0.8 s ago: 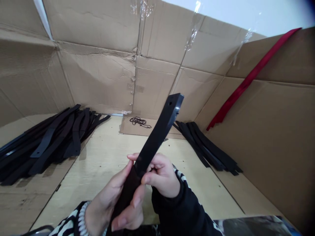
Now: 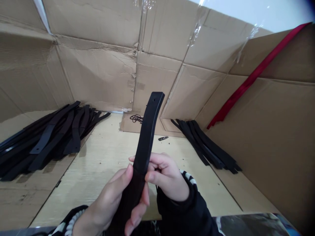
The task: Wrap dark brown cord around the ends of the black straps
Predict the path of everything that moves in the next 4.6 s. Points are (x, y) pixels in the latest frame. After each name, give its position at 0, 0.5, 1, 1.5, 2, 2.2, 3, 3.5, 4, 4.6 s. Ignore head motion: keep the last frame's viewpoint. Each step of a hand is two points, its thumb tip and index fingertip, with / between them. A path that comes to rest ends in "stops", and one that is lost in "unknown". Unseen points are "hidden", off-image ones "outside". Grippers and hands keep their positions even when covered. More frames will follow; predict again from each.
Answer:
curved black strap with cord wrapping: (138, 178) (144, 159) (164, 135) (143, 127) (132, 120) (129, 120) (132, 129) (135, 133) (139, 133) (142, 137)
long dark brown cord: hidden (159, 178) (193, 171) (182, 171) (148, 147) (145, 148) (142, 157) (142, 159) (143, 162) (143, 163)
black-handled thread snips: hidden hidden (162, 167) (162, 167) (154, 164) (156, 163) (150, 124) (146, 127) (147, 130) (153, 133)
left hand: (132, 164)/(149, 201) (151, 158)/(153, 166) (186, 124)/(182, 140) (160, 133)/(156, 134) (146, 124)/(143, 125) (144, 124)/(140, 125) (144, 131)/(138, 135) (145, 137)/(141, 139) (140, 136)/(141, 137) (145, 138)/(145, 144)
right hand: (140, 176)/(129, 165) (144, 160)/(148, 152) (187, 133)/(185, 125) (171, 149)/(166, 152) (161, 172)/(155, 167) (159, 165)/(157, 165) (140, 128)/(150, 127) (139, 133)/(145, 133) (138, 137)/(145, 134) (147, 140)/(159, 138)

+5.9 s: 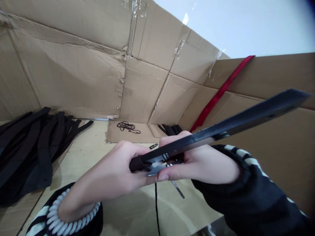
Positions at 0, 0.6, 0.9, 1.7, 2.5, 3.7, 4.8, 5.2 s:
curved black strap with cord wrapping: (142, 162) (146, 166) (145, 163) (135, 154) (144, 163) (147, 164) (141, 148) (133, 136)
long dark brown cord: (157, 206) (158, 207) (158, 205) (151, 201) (158, 208) (159, 207) (155, 196) (145, 181)
black-handled thread snips: (165, 165) (168, 168) (167, 165) (170, 159) (166, 166) (166, 167) (173, 171) (147, 195)
left hand: (161, 179)/(151, 180) (167, 178)/(159, 180) (165, 174)/(158, 177) (154, 164)/(146, 168) (159, 178)/(156, 177) (164, 177)/(157, 180) (151, 152)/(142, 156) (138, 139)/(133, 142)
right hand: (158, 181)/(165, 173) (160, 185)/(170, 175) (157, 182)/(159, 171) (159, 171)/(167, 164) (156, 181)/(164, 174) (157, 182)/(166, 176) (162, 178)/(165, 172) (149, 191)/(149, 194)

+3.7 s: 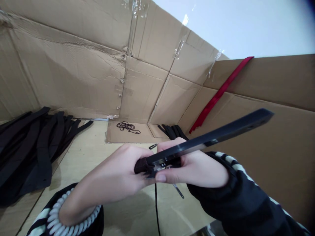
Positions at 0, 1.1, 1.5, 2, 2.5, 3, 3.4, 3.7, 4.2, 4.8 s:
curved black strap with cord wrapping: (145, 165) (140, 149) (132, 136) (131, 132) (142, 137) (142, 144) (144, 149) (139, 149) (137, 148) (140, 149)
long dark brown cord: (157, 207) (153, 196) (143, 181) (150, 181) stops
black-handled thread snips: (163, 168) (172, 171) (146, 195) (148, 189) (154, 186) stops
flat metal blade tool: (178, 189) (178, 189) (178, 189) (178, 189) hidden hidden hidden hidden (173, 184) (170, 178)
left hand: (162, 177)/(155, 180) (150, 153)/(141, 157) (137, 139)/(132, 142) (139, 134)/(132, 135) (140, 138)/(138, 140) (152, 147)/(145, 140) (146, 136)/(147, 146) (146, 131)/(146, 141) (143, 130)/(144, 139) (145, 133)/(144, 146)
right hand: (155, 183)/(164, 177) (161, 179)/(164, 172) (148, 191)/(147, 194) (150, 177)/(150, 176) (144, 139)/(145, 134) (151, 142)/(152, 147) (148, 137)/(159, 140) (155, 140)/(153, 137) (177, 184)/(177, 183) (173, 177)/(163, 171)

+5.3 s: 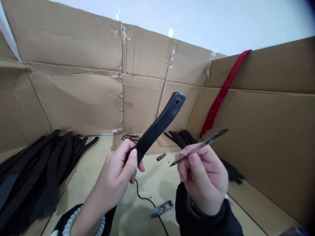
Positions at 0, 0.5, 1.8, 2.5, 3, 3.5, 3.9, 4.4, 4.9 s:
curved black strap with cord wrapping: (135, 156) (137, 157) (140, 155) (134, 158) (141, 161) (145, 160) (147, 161) (146, 161) (144, 156)
flat metal blade tool: (199, 147) (188, 159) (182, 163) (164, 143) (177, 142) (175, 141) (182, 141) (175, 139) (167, 139)
left hand: (138, 148)/(140, 158) (142, 151)/(141, 164) (140, 149)/(141, 162) (136, 144)/(141, 156) (141, 148)/(146, 161) (147, 149)/(150, 159) (149, 152)/(151, 163) (147, 150)/(150, 162) (146, 148)/(147, 157)
right hand: (188, 152)/(183, 156) (167, 163)/(167, 160) (159, 162)/(156, 157) (148, 146)/(146, 162) (161, 146)/(158, 162) (158, 146)/(162, 157) (167, 144)/(181, 134) (158, 143)/(182, 129) (151, 145)/(174, 129)

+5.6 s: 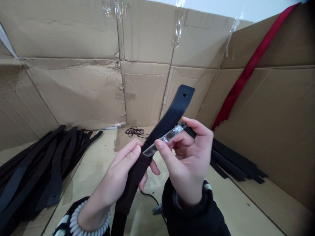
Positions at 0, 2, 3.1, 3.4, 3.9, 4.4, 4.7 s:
curved black strap: hidden hidden hidden (111, 163) (125, 173) (130, 174) (133, 172)
long dark brown cord: (152, 196) (152, 196) (152, 196) (152, 196) (152, 196) (157, 214) (159, 229)
black-handled thread snips: (158, 210) (158, 210) (158, 210) (158, 210) (159, 209) (165, 202) (179, 193)
flat metal blade tool: (165, 139) (205, 215) stops
right hand: (158, 139)/(181, 120) (224, 170)/(230, 166) unknown

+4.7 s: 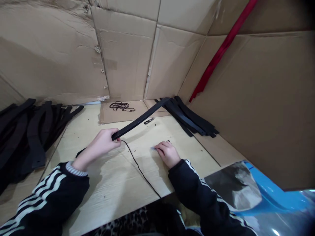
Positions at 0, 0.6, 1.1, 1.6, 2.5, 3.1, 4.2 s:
curved black strap: (117, 135) (143, 134) (131, 116) (122, 115) (129, 114) (136, 116) (134, 112)
long dark brown cord: (139, 169) (179, 164) (165, 125) (163, 118) (163, 116) (165, 104) (168, 115)
black-handled thread snips: (157, 147) (163, 147) (175, 147) hidden hidden hidden hidden
left hand: (119, 142)/(119, 142) (153, 143)/(150, 143) (143, 119)/(137, 128) (117, 109)/(129, 117) (124, 114)/(134, 120) (142, 123)/(141, 122) (133, 110)/(134, 126)
right hand: (156, 147)/(153, 149) (153, 141)/(152, 145) (153, 125)/(155, 126) (135, 118)/(138, 119) (127, 107)/(122, 107) (145, 97)/(138, 102) (133, 108)/(141, 104)

